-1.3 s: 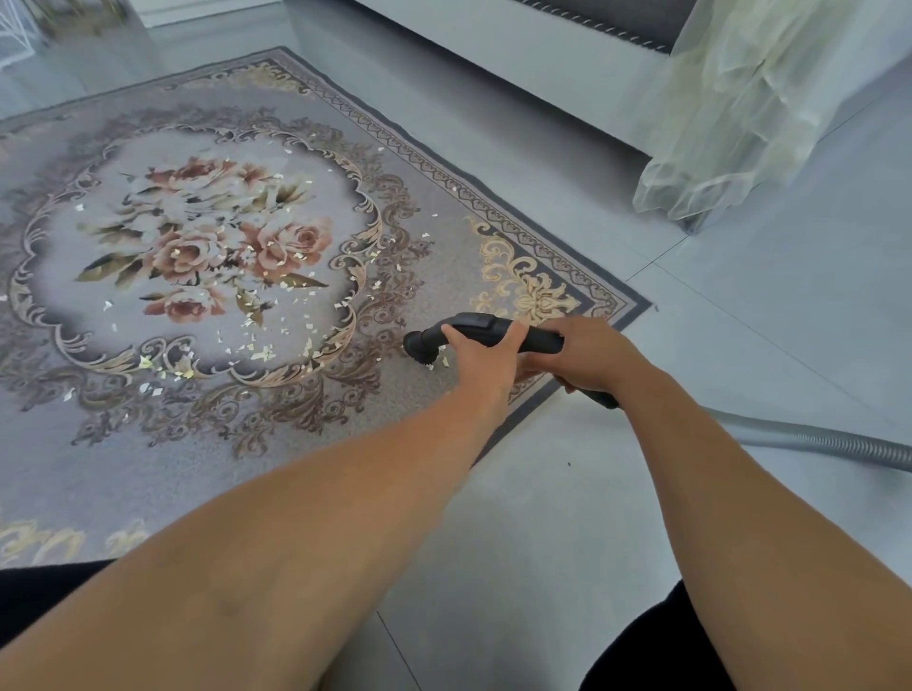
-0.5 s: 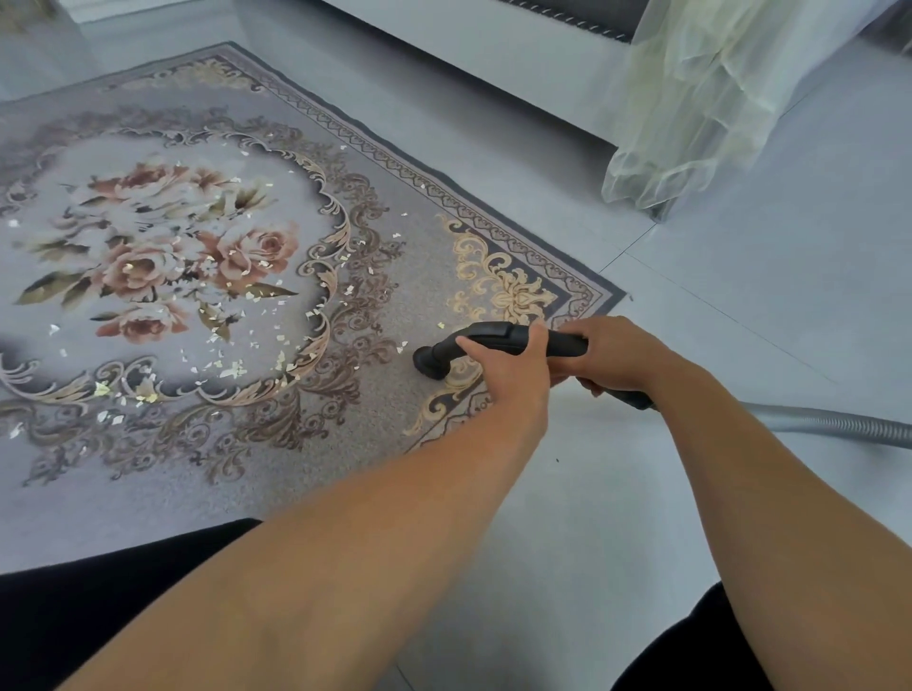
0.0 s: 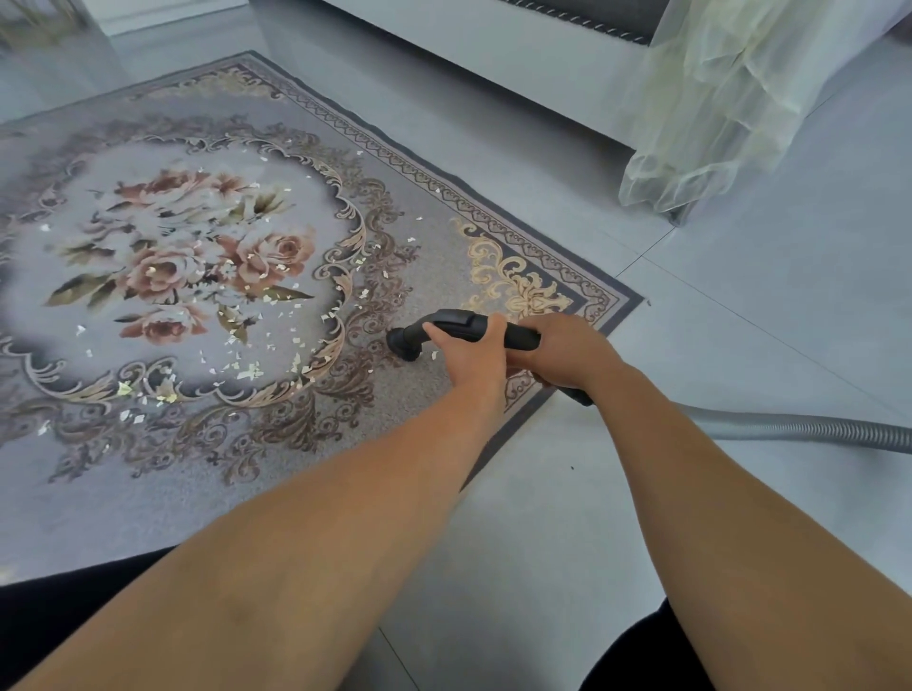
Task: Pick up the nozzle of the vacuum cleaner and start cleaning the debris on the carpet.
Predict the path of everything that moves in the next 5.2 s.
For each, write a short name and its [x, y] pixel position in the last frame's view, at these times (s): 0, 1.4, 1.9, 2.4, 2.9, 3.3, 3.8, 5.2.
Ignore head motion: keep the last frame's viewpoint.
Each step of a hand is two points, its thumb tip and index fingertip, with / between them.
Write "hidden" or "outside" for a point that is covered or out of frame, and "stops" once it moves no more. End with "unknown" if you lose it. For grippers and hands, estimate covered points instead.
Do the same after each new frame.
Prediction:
black vacuum nozzle with grey hose: [480, 328] [493, 323] [523, 318] [428, 341] [418, 342] [398, 348] [337, 361] [297, 284]
left hand: [497, 314]/[424, 326] [514, 312]/[440, 321] [546, 306]/[480, 318] [439, 328]/[379, 345] [438, 326]/[376, 348] [415, 334]/[380, 351] [357, 357]/[328, 365] [300, 270]/[278, 316]
right hand: [496, 351]/[520, 357] [509, 344]/[534, 354] [540, 339]/[562, 353] [454, 362]/[468, 367] [435, 358]/[460, 364] [397, 363]/[433, 382] [343, 377]/[356, 352] [311, 292]/[301, 262]

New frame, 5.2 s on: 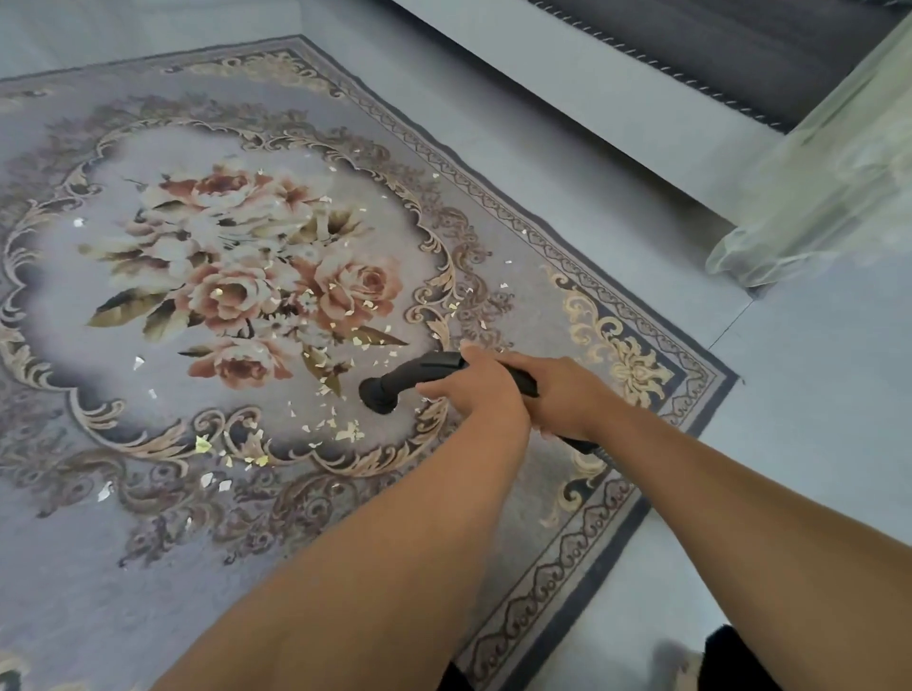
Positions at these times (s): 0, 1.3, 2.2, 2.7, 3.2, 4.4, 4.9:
black vacuum nozzle with grey hose: [465, 365] [517, 369] [538, 361] [531, 358] [513, 326] [574, 351] [564, 322]
left hand: [465, 347]/[422, 389] [532, 357]/[511, 378] [552, 353]/[543, 370] [540, 347]/[535, 364] [523, 323]/[504, 330] [595, 367]/[552, 359] [580, 342]/[568, 329]
right hand: [498, 384]/[479, 344] [548, 399]/[537, 357] [572, 391]/[561, 352] [553, 382]/[546, 347] [527, 346]/[527, 318] [593, 370]/[585, 343] [572, 338]/[572, 309]

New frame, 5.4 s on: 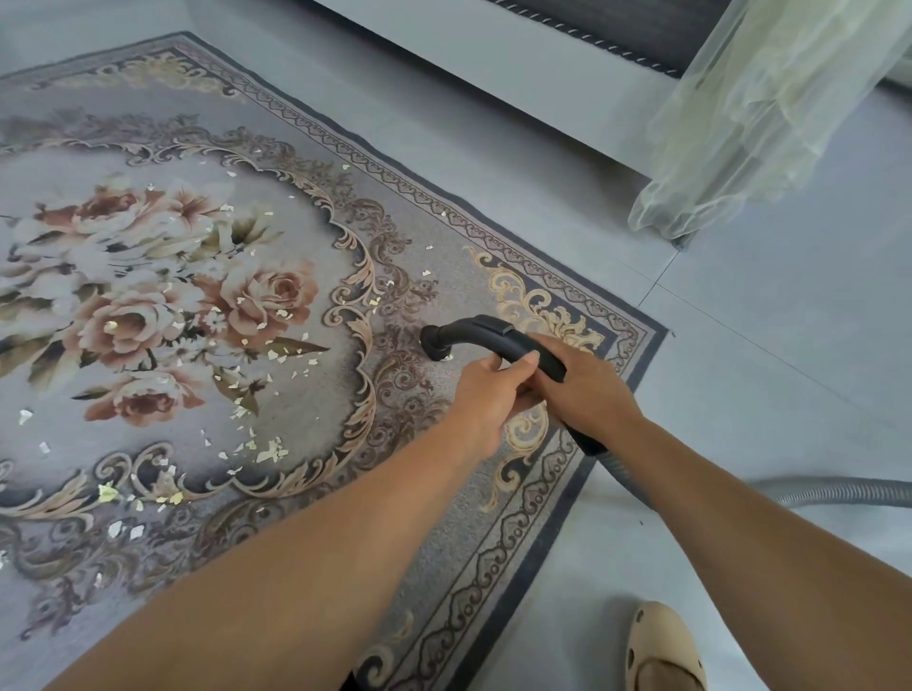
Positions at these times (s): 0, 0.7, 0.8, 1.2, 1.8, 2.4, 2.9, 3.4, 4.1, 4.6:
black vacuum nozzle with grey hose: [514, 345] [444, 319] [436, 315] [426, 289] [454, 291] [478, 254] [470, 245] [503, 219] [477, 192] [466, 178]
left hand: [537, 359]/[534, 355] [467, 331]/[459, 322] [457, 328]/[450, 318] [440, 299]/[425, 292] [479, 293]/[424, 295] [499, 259]/[451, 258] [483, 248]/[442, 247] [527, 227]/[474, 227] [496, 189]/[464, 197] [483, 180]/[457, 186]
right hand: [527, 358]/[523, 328] [454, 332]/[453, 305] [444, 329]/[442, 302] [431, 302]/[428, 276] [465, 304]/[463, 279] [489, 267]/[490, 239] [485, 256]/[483, 248] [516, 230]/[524, 239] [488, 205]/[492, 208] [477, 188]/[481, 189]

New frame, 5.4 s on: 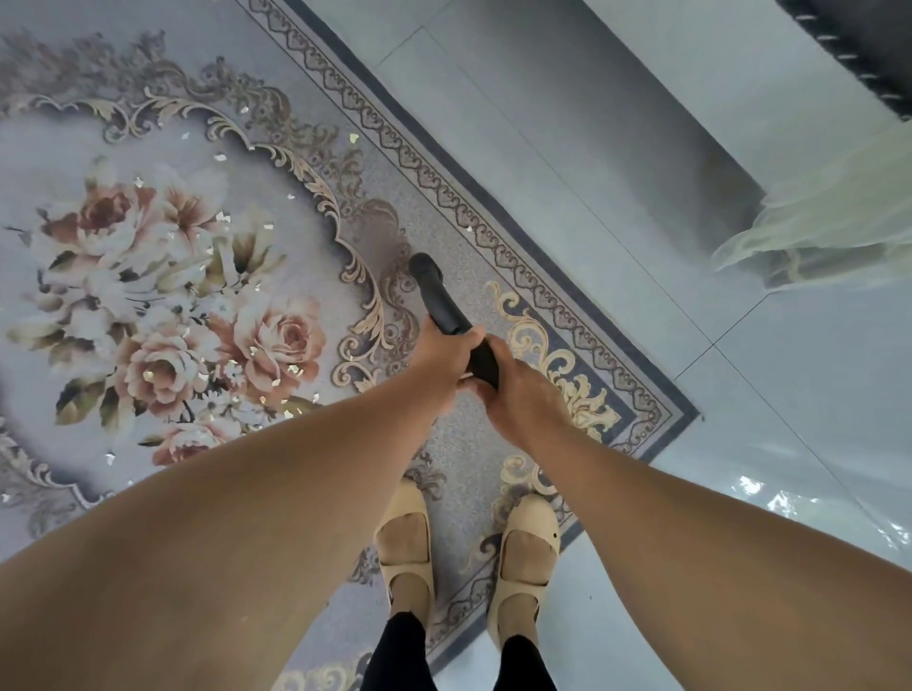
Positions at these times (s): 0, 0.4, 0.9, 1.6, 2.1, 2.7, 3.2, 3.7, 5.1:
black vacuum nozzle with grey hose: [459, 326] [455, 271] [459, 345] [496, 337] [504, 331] [464, 267] [414, 236] [405, 190] [436, 179]
left hand: [479, 331]/[461, 322] [471, 276]/[440, 254] [473, 354]/[435, 318] [511, 352]/[471, 311] [518, 339]/[479, 303] [476, 269]/[446, 249] [428, 238]/[411, 227] [418, 187]/[400, 177] [445, 172]/[416, 159]
right hand: [469, 374]/[486, 336] [463, 317]/[476, 288] [462, 392]/[479, 377] [481, 392]/[504, 381] [499, 380]/[517, 376] [457, 308]/[481, 299] [406, 276]/[435, 277] [401, 228]/[433, 225] [427, 216]/[444, 218]

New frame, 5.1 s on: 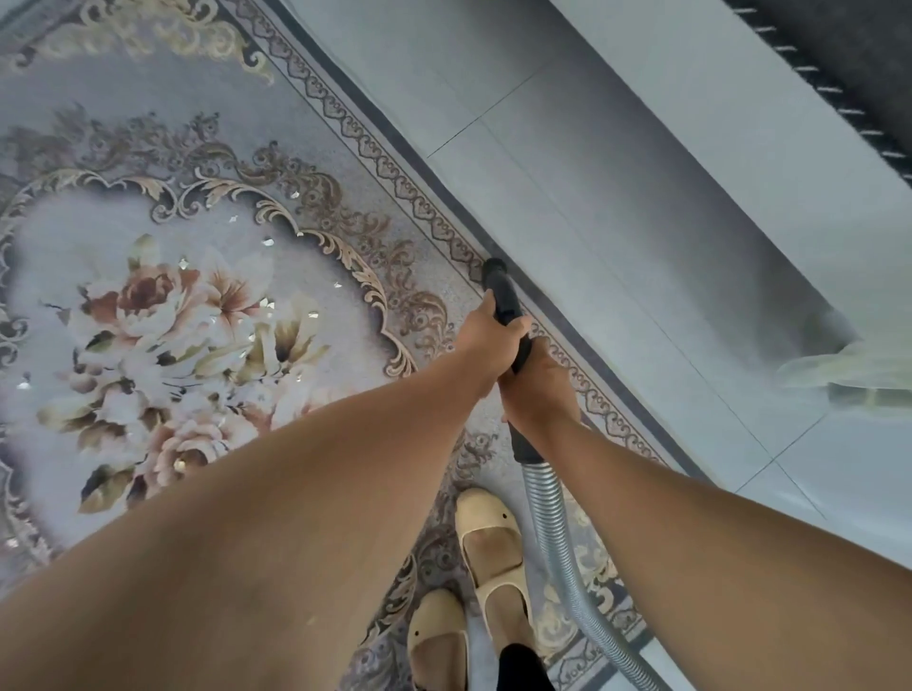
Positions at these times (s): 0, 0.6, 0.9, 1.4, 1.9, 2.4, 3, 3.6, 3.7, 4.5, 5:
black vacuum nozzle with grey hose: [510, 316] [308, 337] [267, 385] [324, 336] [293, 298] [273, 231] [266, 203] [214, 227] [217, 232] [177, 209] [142, 180]
left hand: [523, 313]/[486, 286] [310, 329]/[305, 327] [270, 376]/[257, 368] [337, 339]/[308, 326] [302, 298]/[282, 291] [282, 228]/[265, 229] [271, 193]/[255, 200] [220, 215]/[213, 230] [223, 222]/[217, 232] [178, 206]/[173, 208] [144, 167]/[138, 181]
right hand: [501, 357]/[517, 358] [307, 383]/[344, 372] [279, 437]/[313, 420] [325, 374]/[360, 365] [294, 334]/[334, 324] [271, 264]/[309, 262] [266, 231]/[296, 236] [217, 255]/[249, 257] [226, 264]/[255, 264] [186, 243]/[216, 237] [147, 206]/[182, 205]

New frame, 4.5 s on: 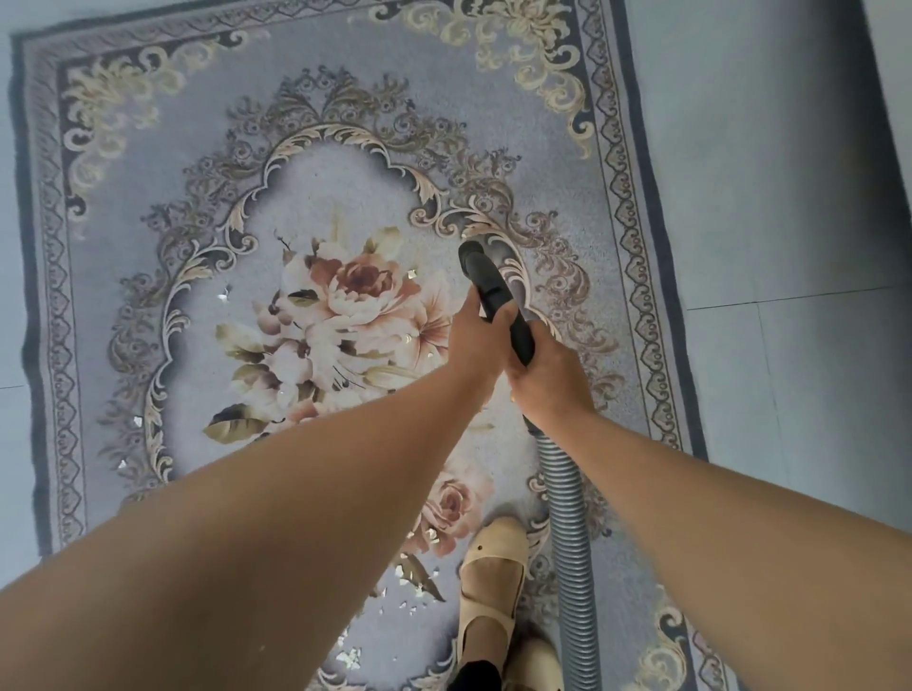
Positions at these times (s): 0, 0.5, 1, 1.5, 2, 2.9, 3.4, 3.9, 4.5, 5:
black vacuum nozzle with grey hose: [502, 302] [483, 252] [480, 244] [508, 316] [429, 305] [440, 391] [444, 422] [544, 543] [401, 483] [486, 506]
left hand: [510, 306]/[490, 288] [497, 248]/[468, 238] [490, 239]/[464, 230] [523, 319]/[504, 302] [438, 302]/[420, 287] [449, 398]/[436, 377] [449, 427]/[442, 407] [558, 554]/[532, 518] [409, 483]/[402, 469] [495, 516]/[479, 486]
right hand: [496, 344]/[516, 343] [479, 285]/[500, 292] [474, 272]/[496, 280] [509, 354]/[529, 356] [431, 339]/[456, 344] [447, 435]/[479, 426] [448, 465]/[480, 454] [553, 604]/[579, 577] [403, 532]/[436, 514] [485, 556]/[518, 552]

